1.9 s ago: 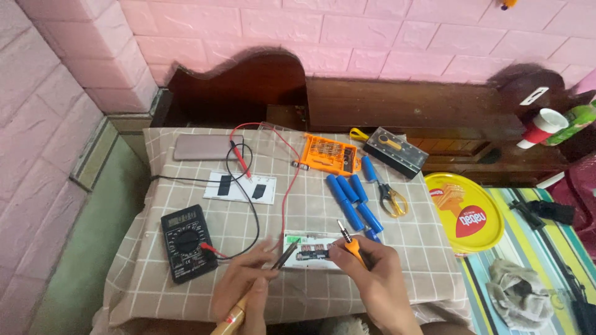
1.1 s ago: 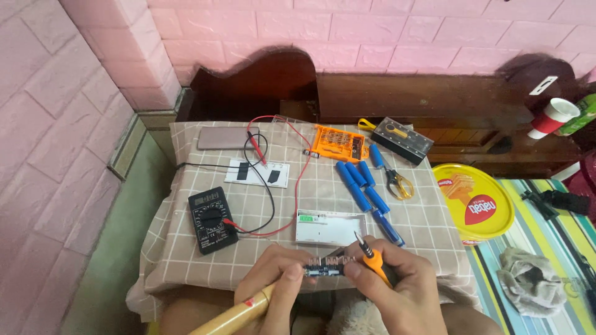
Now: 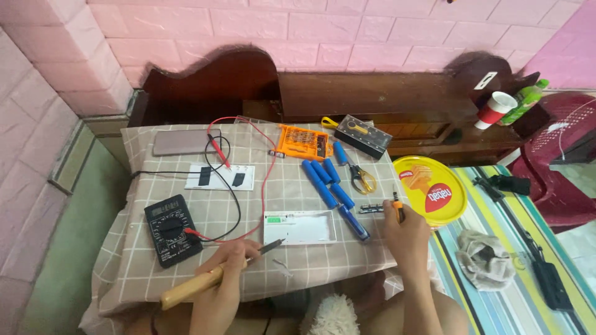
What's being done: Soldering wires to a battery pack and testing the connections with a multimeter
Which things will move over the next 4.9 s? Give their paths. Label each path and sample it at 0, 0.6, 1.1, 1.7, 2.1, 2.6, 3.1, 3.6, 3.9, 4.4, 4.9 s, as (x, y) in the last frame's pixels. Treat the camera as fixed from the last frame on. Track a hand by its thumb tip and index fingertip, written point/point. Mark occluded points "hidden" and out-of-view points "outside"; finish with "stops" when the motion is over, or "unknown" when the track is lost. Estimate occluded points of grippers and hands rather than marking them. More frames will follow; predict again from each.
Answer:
wooden-handled soldering iron: (216, 275) (216, 268) (230, 264) (229, 266) (213, 260) (216, 262) (218, 266) (226, 266) (240, 269) (231, 263) (165, 267)
orange and black screwdriver: (399, 208) (320, 225) (310, 224) (314, 216) (321, 214) (307, 189) (296, 202) (303, 206) (298, 209) (278, 225) (215, 199)
white power bank case: (299, 228) (299, 228) (299, 228) (299, 228) (292, 218) (283, 170) (276, 175) (288, 182) (287, 183) (292, 185) (292, 185)
left hand: (239, 247)/(257, 262) (247, 246)/(255, 249) (254, 242)/(258, 244) (250, 241)/(257, 245) (234, 233)/(243, 238) (235, 237)/(243, 242) (243, 240)/(248, 241) (250, 243)/(253, 241) (261, 248)/(261, 242) (239, 251)/(244, 233) (181, 250)/(169, 234)
right hand: (388, 203)/(394, 219) (310, 231)/(307, 217) (300, 230)/(300, 221) (300, 220)/(296, 205) (311, 234)/(310, 219) (296, 203)/(297, 188) (292, 220)/(285, 205) (296, 224)/(294, 208) (295, 227)/(289, 212) (273, 250)/(266, 227) (220, 226)/(207, 203)

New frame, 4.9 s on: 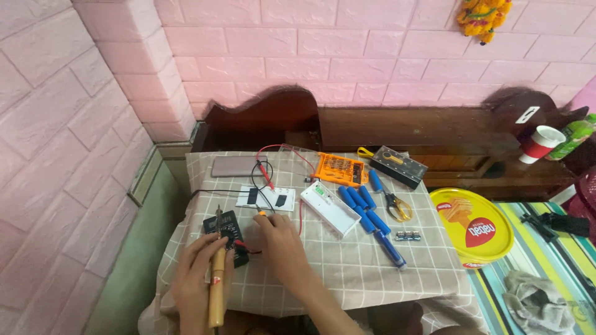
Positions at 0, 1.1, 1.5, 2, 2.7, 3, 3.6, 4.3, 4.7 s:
wooden-handled soldering iron: (218, 270) (393, 222) (433, 231) (433, 238) stops
red multimeter probe: (265, 175) (265, 175) (265, 175) (265, 175) (260, 176) (256, 144) (315, 233) (412, 256) (433, 251)
left hand: (232, 257)/(225, 241) (299, 266)/(298, 237) (301, 266)/(303, 244) (245, 204)/(248, 189) (250, 173)/(252, 166) (238, 148)/(247, 141) (296, 192)/(312, 189) (357, 276)/(380, 258) (380, 266)/(391, 232)
right hand: (264, 240)/(255, 218) (388, 246)/(383, 233) (434, 247)/(440, 241) (430, 236)/(440, 236) (444, 242)/(451, 240) (447, 244)/(452, 242) (465, 242)/(462, 235) (372, 278)/(360, 266) (377, 274)/(376, 255)

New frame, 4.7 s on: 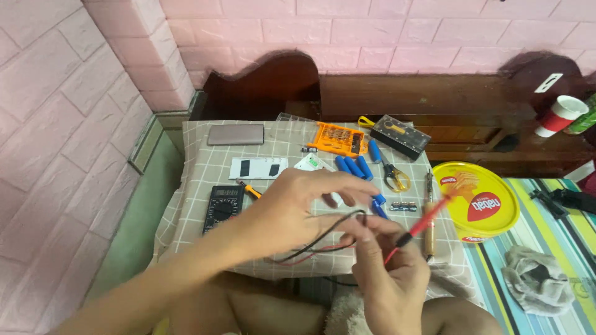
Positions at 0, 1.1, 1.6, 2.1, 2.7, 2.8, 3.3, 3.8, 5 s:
red multimeter probe: (425, 221) (381, 225) (433, 295) (324, 229) (210, 166) (223, 176) (250, 197) (279, 213) (332, 238)
black multimeter probe: hidden hidden (78, 102) (304, 237) (188, 190) (199, 194) (233, 216) (253, 222) (276, 229)
blue cylindrical battery: (378, 197) (378, 197) (378, 197) (378, 197) (373, 190) (372, 188) (312, 213) stops
right hand: (365, 240)/(366, 223) (331, 249)/(332, 242) (354, 269)/(334, 261) (324, 277)/(317, 273) (381, 197)/(385, 194) (380, 195)/(382, 193) (326, 222)/(323, 209) (311, 271)/(307, 267) (350, 255)/(340, 259)

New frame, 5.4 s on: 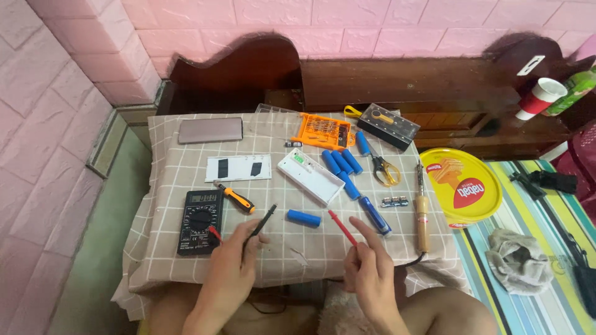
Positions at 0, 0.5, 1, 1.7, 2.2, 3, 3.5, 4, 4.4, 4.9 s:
red multimeter probe: (344, 230) (344, 237) (342, 239) (319, 267) (308, 279) (296, 272) (291, 268) (269, 260) (304, 286) (324, 306)
black multimeter probe: (260, 225) (270, 223) (273, 226) (280, 239) (265, 252) (250, 258) (258, 261) (246, 250) (289, 270) (312, 283)
left hand: (258, 244)/(261, 221) (264, 240)/(267, 224) (263, 244)/(269, 228) (291, 261)/(300, 248) (295, 272)/(297, 269) (282, 268)/(294, 265) (285, 264)/(302, 266) (269, 259)/(285, 262) (300, 281)/(312, 286) (319, 284)/(330, 309)
right hand: (361, 248)/(347, 223) (364, 251)/(343, 240) (362, 250)/(340, 241) (351, 281)/(318, 264) (333, 297)/(320, 286) (331, 316)/(326, 277) (342, 314)/(322, 273) (327, 297)/(362, 228) (338, 286)/(343, 229) (332, 270)/(321, 233)

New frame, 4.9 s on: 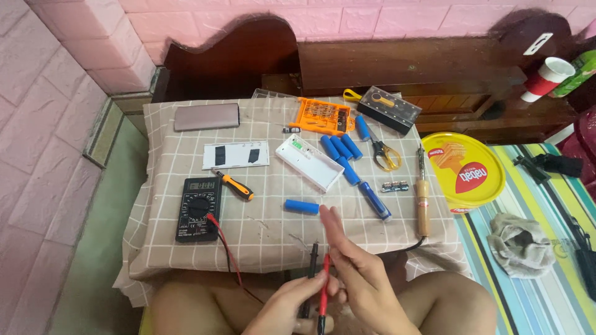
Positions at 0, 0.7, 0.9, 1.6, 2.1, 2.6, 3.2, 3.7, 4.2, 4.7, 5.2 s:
red multimeter probe: (324, 291) (284, 262) (269, 253) (280, 262) (273, 257) (266, 254) (283, 263) (277, 258) (273, 254) (273, 254) (284, 265)
black multimeter probe: (311, 270) (262, 253) (249, 249) (257, 249) (241, 249) (240, 254) (262, 269) (255, 263) (252, 254) (255, 258) (268, 262)
left hand: (318, 270)/(329, 294) (269, 255)/(294, 257) (251, 245)/(277, 242) (264, 247)/(289, 255) (260, 250)/(274, 247) (271, 257)/(271, 247) (298, 275)/(297, 265) (288, 266)/(288, 257) (288, 266)/(288, 251) (292, 266)/(290, 252) (303, 275)/(305, 273)
right hand: (330, 256)/(319, 219) (358, 239)/(348, 224) (363, 245)/(355, 238) (311, 317)/(320, 325) (318, 308)/(322, 314) (309, 296)/(309, 289) (310, 289)/(314, 248) (321, 275)/(324, 260) (307, 292)/(315, 244) (315, 278)/(315, 256) (311, 289)/(317, 275)

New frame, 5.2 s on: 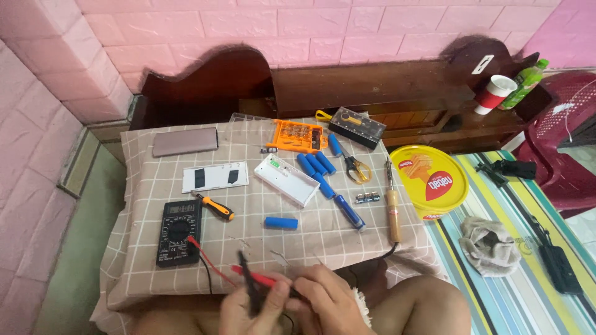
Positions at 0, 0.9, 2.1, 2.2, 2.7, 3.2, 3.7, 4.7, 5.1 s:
red multimeter probe: (264, 280) (260, 283) (252, 288) (244, 276) (249, 273) (253, 287) (291, 242) (311, 239) (313, 239)
black multimeter probe: (249, 279) (239, 288) (222, 302) (204, 289) (211, 282) (226, 303) (238, 254) (278, 226) (277, 227)
left hand: (283, 289)/(286, 287) (284, 283)/(288, 288) (278, 286)/(276, 286) (259, 276)/(262, 277) (256, 272)/(263, 278) (281, 285)/(278, 285) (257, 260)/(254, 242) (271, 242)/(277, 226) (270, 240)/(276, 225)
right hand: (289, 300)/(294, 286) (304, 285)/(297, 290) (299, 277)/(307, 300) (304, 263)/(285, 297) (279, 288)/(283, 285) (300, 276)/(293, 292) (309, 256)/(303, 249) (309, 252)/(308, 235) (310, 249)/(310, 233)

